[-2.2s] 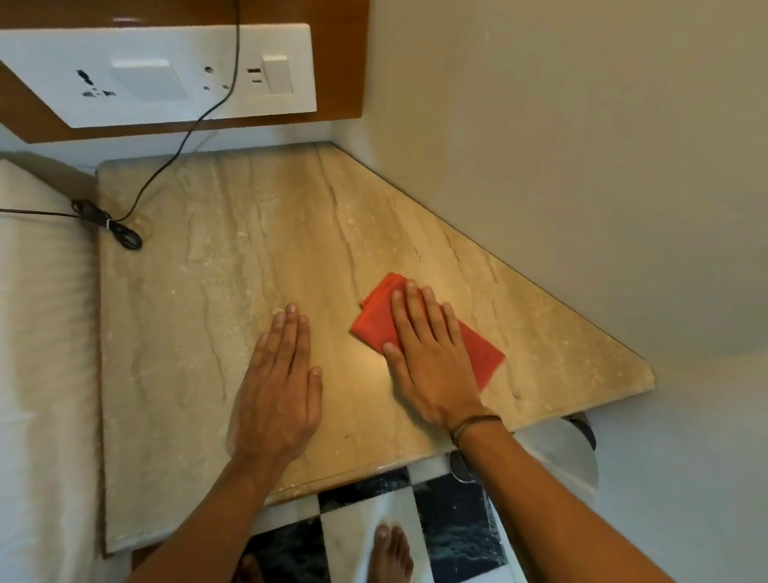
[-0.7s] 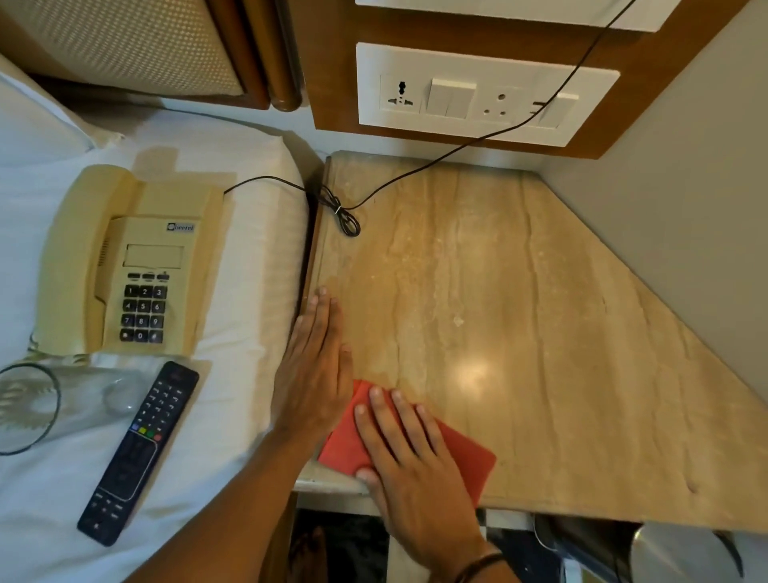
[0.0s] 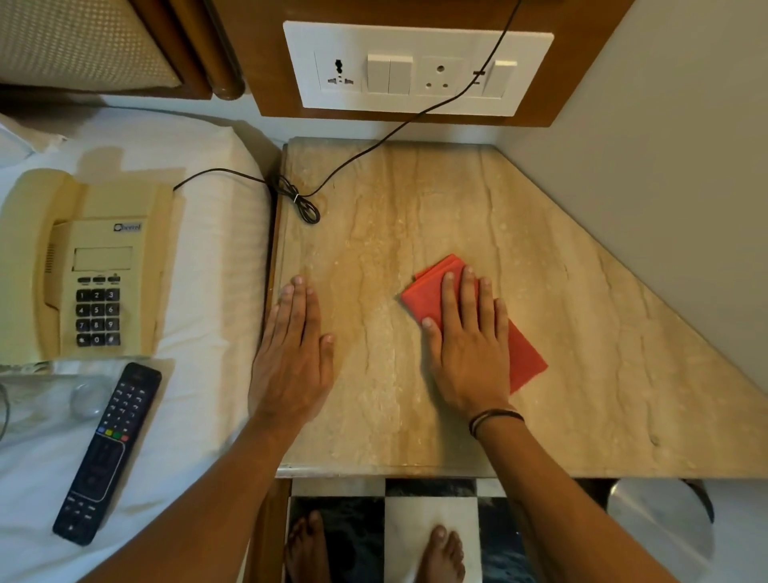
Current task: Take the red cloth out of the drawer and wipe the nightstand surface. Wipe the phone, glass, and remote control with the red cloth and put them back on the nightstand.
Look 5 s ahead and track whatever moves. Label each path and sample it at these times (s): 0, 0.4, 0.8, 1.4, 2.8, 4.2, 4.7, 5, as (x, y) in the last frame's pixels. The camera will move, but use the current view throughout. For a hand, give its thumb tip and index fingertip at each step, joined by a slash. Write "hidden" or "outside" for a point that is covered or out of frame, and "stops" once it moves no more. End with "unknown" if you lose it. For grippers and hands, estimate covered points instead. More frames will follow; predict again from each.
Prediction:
red cloth: (473, 327) (464, 327) (469, 366) (469, 367) (337, 284) (347, 276) (481, 230) (486, 244)
beige corded telephone: (79, 267) (79, 267) (79, 267) (79, 267) (72, 266) (300, 279) (399, 295) (419, 320)
left hand: (321, 334)/(302, 289) (320, 334)/(300, 290) (323, 331)/(301, 288) (324, 332)/(299, 287) (73, 219)/(51, 247) (312, 142)/(324, 215) (409, 124)/(384, 206) (424, 173)/(402, 227)
right hand: (433, 327)/(459, 284) (425, 330)/(446, 282) (443, 360)/(454, 322) (457, 345)/(474, 324) (325, 256)/(332, 245) (334, 259)/(368, 127) (420, 288)/(470, 166) (429, 238)/(465, 132)

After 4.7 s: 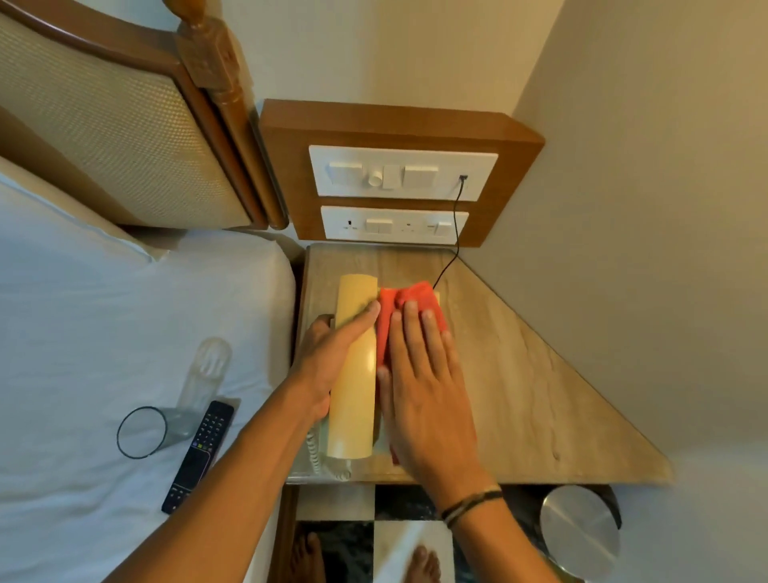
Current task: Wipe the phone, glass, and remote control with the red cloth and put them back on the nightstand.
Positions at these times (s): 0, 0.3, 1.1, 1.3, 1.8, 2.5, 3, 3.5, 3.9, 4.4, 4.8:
red cloth: (412, 343) (416, 347) (406, 360) (411, 341) (434, 328) (550, 381) (557, 368) (515, 361) (514, 363) (483, 358) (370, 373)
beige corded telephone: (378, 370) (385, 380) (372, 379) (372, 385) (394, 363) (456, 351) (455, 313) (448, 303) stops
left hand: (382, 309)/(374, 322) (388, 324)/(382, 334) (370, 323)/(370, 332) (372, 333)/(364, 329) (378, 310)/(383, 318) (454, 304)/(434, 308) (458, 280)/(434, 281) (444, 270)/(421, 275) (440, 274)/(410, 266) (420, 296)/(391, 273) (310, 363)/(276, 335)
right hand: (387, 366)/(408, 316) (392, 344)/(407, 298) (378, 397)/(394, 343) (381, 361)/(401, 312) (420, 341)/(456, 294) (552, 379)/(589, 349) (556, 369)/(571, 343) (510, 365)/(529, 329) (510, 363)/(527, 331) (487, 363)/(506, 321) (375, 373)/(392, 327)

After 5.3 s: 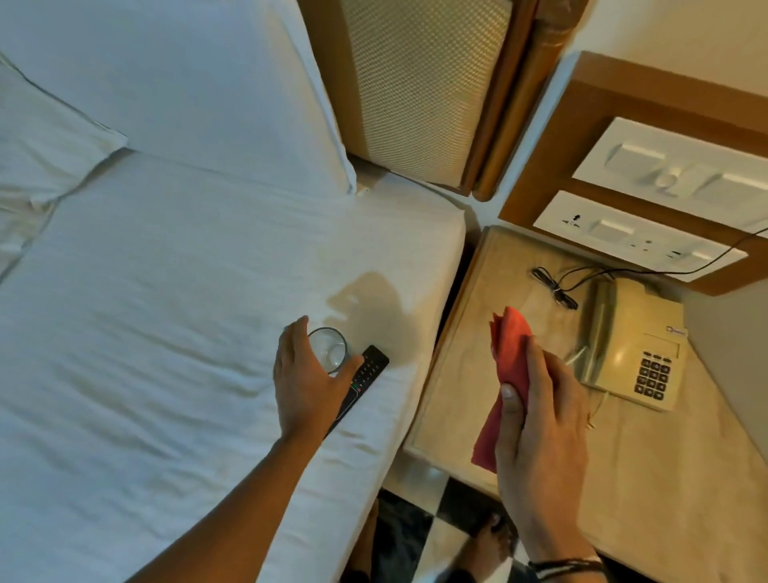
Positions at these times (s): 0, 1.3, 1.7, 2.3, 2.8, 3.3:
red cloth: (504, 385) hidden hidden (582, 345) (629, 380) (634, 389)
clear drinking glass: (325, 352) hidden hidden (540, 299) (513, 268) (511, 264)

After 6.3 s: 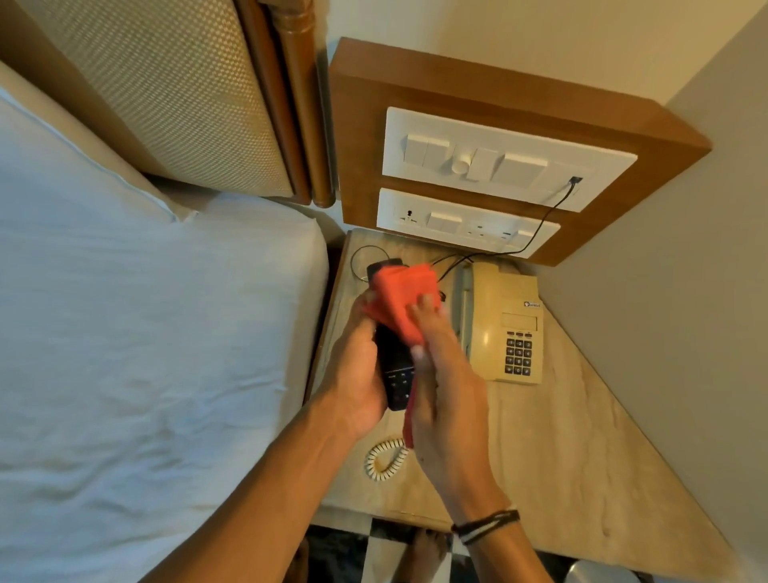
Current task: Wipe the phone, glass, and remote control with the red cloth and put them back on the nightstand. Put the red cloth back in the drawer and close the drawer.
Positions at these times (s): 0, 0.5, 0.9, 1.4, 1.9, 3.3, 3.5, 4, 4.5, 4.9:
red cloth: hidden hidden hidden (480, 377) (490, 403) outside (399, 566) (389, 561) outside (392, 551)
black remote control: hidden hidden (385, 332) (402, 347) (400, 342) (393, 345) stops
wooden drawer: hidden hidden hidden hidden hidden hidden (400, 511) (395, 508) (400, 561) (400, 561)

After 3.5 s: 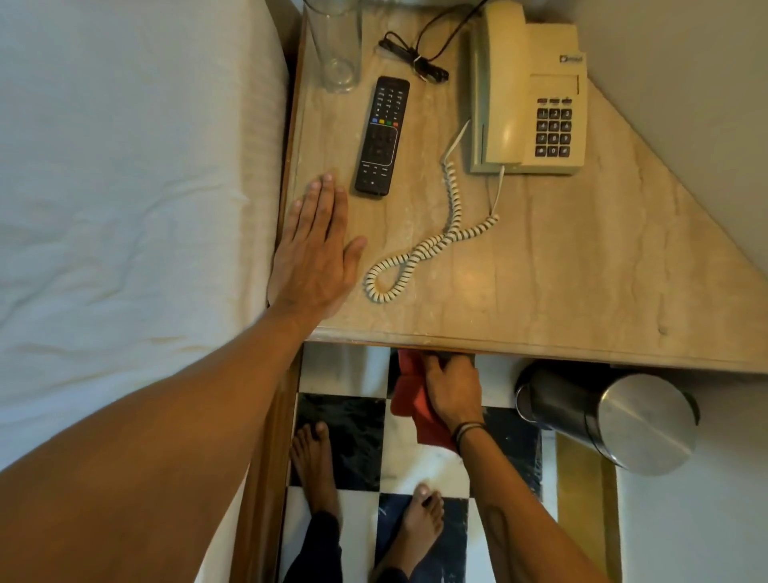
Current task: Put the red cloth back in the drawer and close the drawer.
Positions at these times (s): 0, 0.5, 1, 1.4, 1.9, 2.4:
red cloth: (418, 400) (407, 400) (404, 500) (407, 377) (391, 375) (392, 374)
wooden drawer: (414, 350) (408, 351) (418, 390) stops
right hand: (430, 353)/(431, 366) (425, 358)/(425, 370) (395, 437)/(401, 440) (387, 396)/(374, 368) (386, 405)/(393, 363) (394, 428)/(415, 357)

